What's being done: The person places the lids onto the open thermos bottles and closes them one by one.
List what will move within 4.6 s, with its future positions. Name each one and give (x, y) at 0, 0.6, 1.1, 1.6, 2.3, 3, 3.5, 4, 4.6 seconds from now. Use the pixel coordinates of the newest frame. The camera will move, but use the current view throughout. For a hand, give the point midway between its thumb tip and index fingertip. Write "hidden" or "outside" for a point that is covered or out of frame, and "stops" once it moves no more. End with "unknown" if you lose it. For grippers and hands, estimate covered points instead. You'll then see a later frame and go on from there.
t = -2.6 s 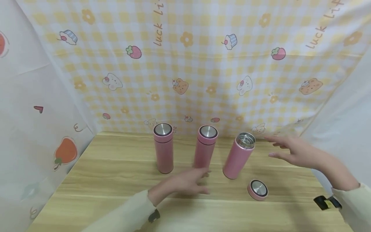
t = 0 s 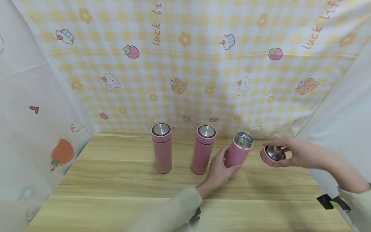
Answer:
pink thermos lid with steel top: (272, 155) (259, 135) (246, 134) (244, 135) stops
right hand: (266, 157) (253, 137) (240, 136) (238, 140) (240, 142) stops

